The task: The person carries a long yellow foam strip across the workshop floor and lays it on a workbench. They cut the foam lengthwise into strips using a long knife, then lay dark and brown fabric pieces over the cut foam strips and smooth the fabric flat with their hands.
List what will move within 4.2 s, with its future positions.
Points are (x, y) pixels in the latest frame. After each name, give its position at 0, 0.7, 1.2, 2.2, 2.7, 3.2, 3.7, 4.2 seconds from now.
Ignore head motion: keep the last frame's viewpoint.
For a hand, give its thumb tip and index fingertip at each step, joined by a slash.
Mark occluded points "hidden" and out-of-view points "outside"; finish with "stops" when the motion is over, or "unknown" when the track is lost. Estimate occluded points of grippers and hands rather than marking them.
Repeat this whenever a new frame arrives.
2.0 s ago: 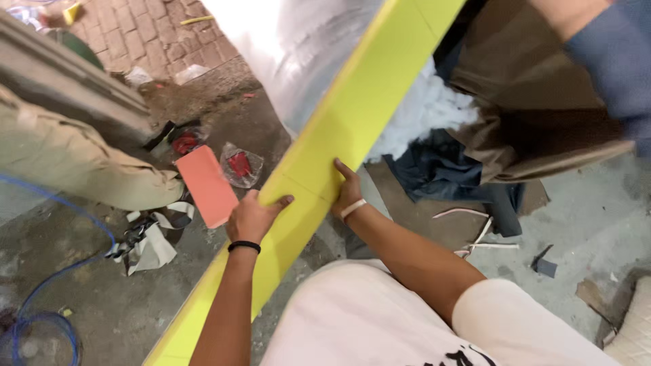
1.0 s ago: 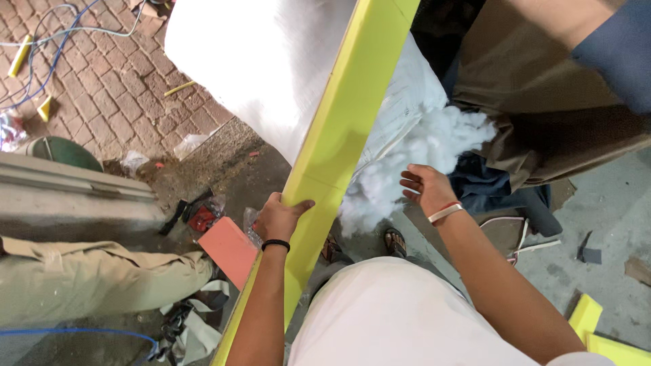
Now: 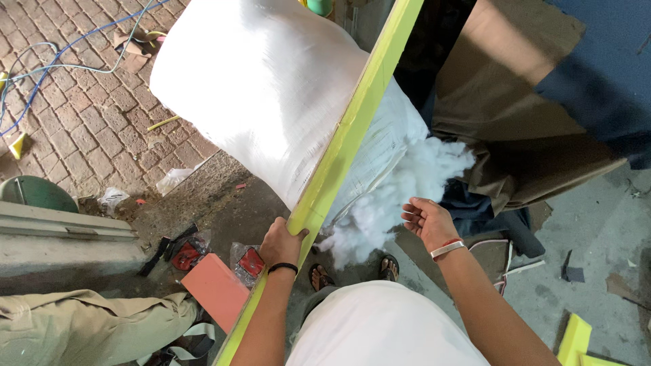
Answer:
long wide yellow foam strip: (314, 203) (322, 204) (322, 206) (324, 204) (325, 201) (324, 205) (324, 203) (323, 187)
left hand: (307, 231)/(288, 230) (314, 225)/(298, 220) (315, 229)/(301, 224) (318, 227)/(303, 223) (319, 227)/(304, 224) (319, 230)/(302, 228) (318, 227)/(304, 225) (314, 210)/(301, 209)
right hand: (416, 200)/(412, 202) (422, 202)/(417, 205) (424, 207)/(419, 209) (424, 210)/(419, 212) (420, 209)/(420, 212) (423, 206)/(413, 209) (425, 204)/(417, 205) (442, 199)/(434, 198)

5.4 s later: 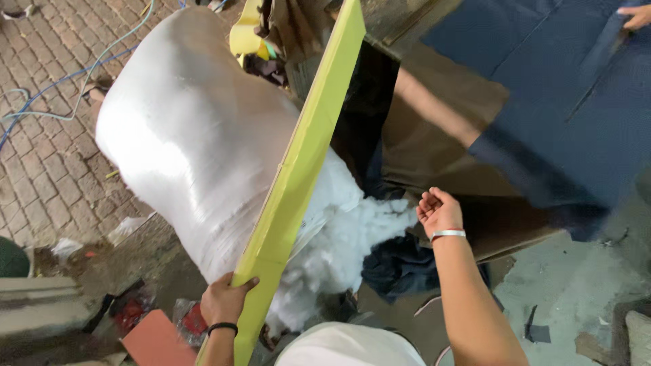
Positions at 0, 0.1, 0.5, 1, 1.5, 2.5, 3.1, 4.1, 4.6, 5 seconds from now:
long wide yellow foam strip: (264, 256) (264, 254) (264, 261) (258, 266) (206, 295) (59, 362) outside outside (90, 343) (30, 270)
dark blue fabric piece with brown backing: (514, 41) (514, 41) (514, 41) (583, 112) (332, 240) (114, 222) outside outside outside outside
left hand: (256, 280)/(238, 276) (255, 280)/(237, 276) (255, 283)/(240, 279) (251, 283)/(238, 278) (197, 321)/(180, 318) outside outside outside (100, 355)/outside (35, 282)/(32, 296)
right hand: (437, 188)/(435, 191) (442, 185)/(440, 188) (478, 172)/(472, 171) (566, 115)/(604, 114) (309, 223)/(312, 207) (109, 219)/(95, 200) outside outside outside outside

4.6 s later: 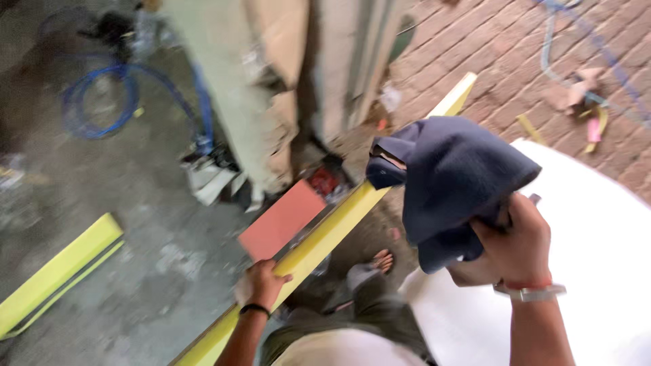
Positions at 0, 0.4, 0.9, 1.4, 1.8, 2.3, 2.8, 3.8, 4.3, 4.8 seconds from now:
long wide yellow foam strip: (305, 256) (395, 181) (473, 59) outside outside outside outside outside outside outside
dark blue fabric piece with brown backing: (458, 183) (549, 125) outside outside outside outside outside outside outside outside
left hand: (292, 277)/(277, 270) (376, 202)/(360, 198) (453, 81)/(436, 79) outside outside outside outside outside outside outside
right hand: (471, 218)/(486, 198) (572, 151)/(588, 135) outside outside outside outside outside outside outside outside

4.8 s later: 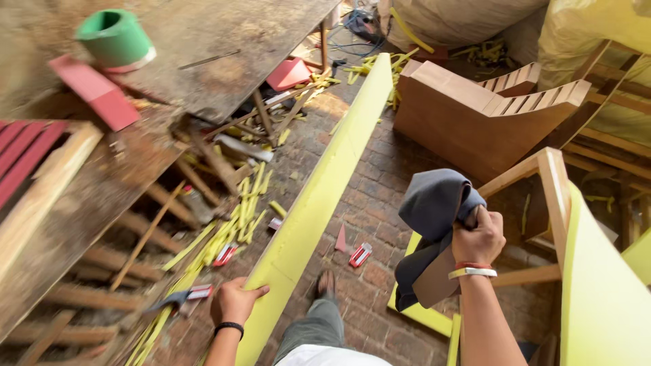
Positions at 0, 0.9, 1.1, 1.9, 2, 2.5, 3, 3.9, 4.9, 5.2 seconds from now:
long wide yellow foam strip: (278, 269) (355, 54) (355, 21) (312, 14) (311, 11) outside stops
dark blue fabric piece with brown backing: (437, 224) (450, 59) (446, 46) stops
long thin metal knife: (210, 59) (210, 59) (210, 59) (210, 59) (210, 59) (210, 59) (186, 67) outside outside outside
left hand: (266, 290)/(255, 286) (337, 86)/(328, 88) (340, 54)/(331, 58) (307, 32)/(301, 32) (308, 35)/(301, 30) (255, 65)/(250, 71) (221, 95)/(218, 103) (366, 42)/(366, 42) outside outside
right hand: (458, 219)/(470, 221) (451, 57)/(465, 50) (398, 36)/(400, 40) (328, 23)/(331, 34) (329, 19)/(332, 30) (279, 26)/(278, 32) (267, 45)/(265, 50) (372, 44)/(372, 45) (377, 13)/(375, 15) (377, 6)/(374, 8)

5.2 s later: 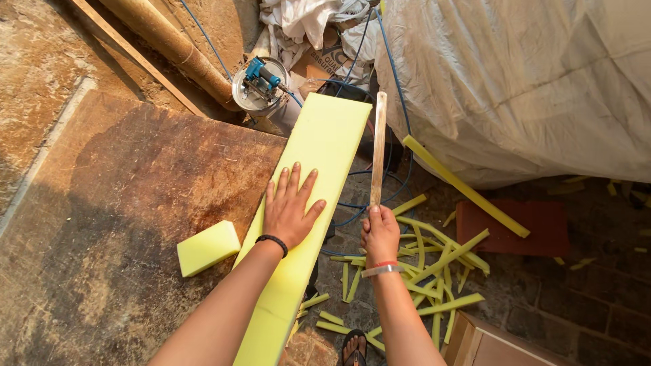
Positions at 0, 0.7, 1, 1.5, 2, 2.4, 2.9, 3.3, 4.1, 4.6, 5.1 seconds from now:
long thin metal knife: (378, 153) (347, 154) (342, 143) (319, 254) (316, 240) (300, 258) (283, 301) (269, 346) outside outside outside
left hand: (324, 201)/(313, 170) (314, 201)/(305, 171) (313, 197)/(305, 168) (316, 193)/(308, 165) (285, 261)/(286, 226) (277, 312)/(270, 271) outside outside/(226, 348) outside outside outside
right hand: (375, 207)/(368, 212) (344, 202)/(338, 210) (337, 210)/(331, 218) (313, 300)/(309, 306) (311, 313)/(306, 324) (297, 336)/(292, 348) outside outside outside outside outside

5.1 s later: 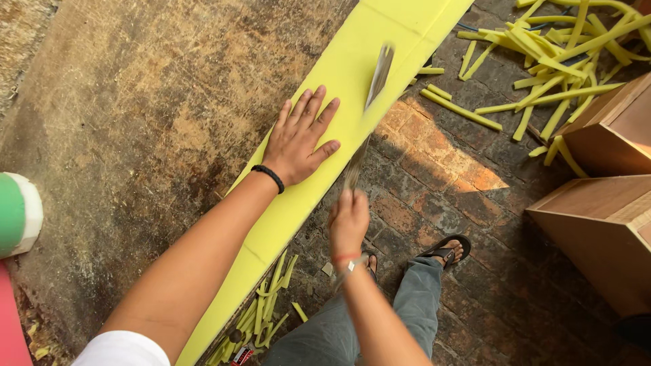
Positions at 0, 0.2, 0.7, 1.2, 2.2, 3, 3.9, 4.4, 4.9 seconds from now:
long thin metal knife: (367, 120) (339, 174) (303, 226) (284, 222) (235, 299) (207, 354) outside (454, 296) (574, 141)
thin yellow foam offcut: hidden hidden hidden hidden hidden (236, 311) (274, 285) (414, 225) (460, 91)
left hand: (337, 144)/(334, 101) (339, 139)/(334, 92) (244, 259)/(222, 219) (249, 243)/(227, 203) (181, 352)/(178, 319) (196, 349)/(196, 299) outside (263, 328)/(285, 309) (361, 98)/(378, 79)
right hand: (344, 192)/(341, 201) (320, 235)/(317, 245) (290, 274)/(285, 280) (272, 289)/(268, 297) (216, 357)/outside outside outside outside (621, 212)/(621, 210)

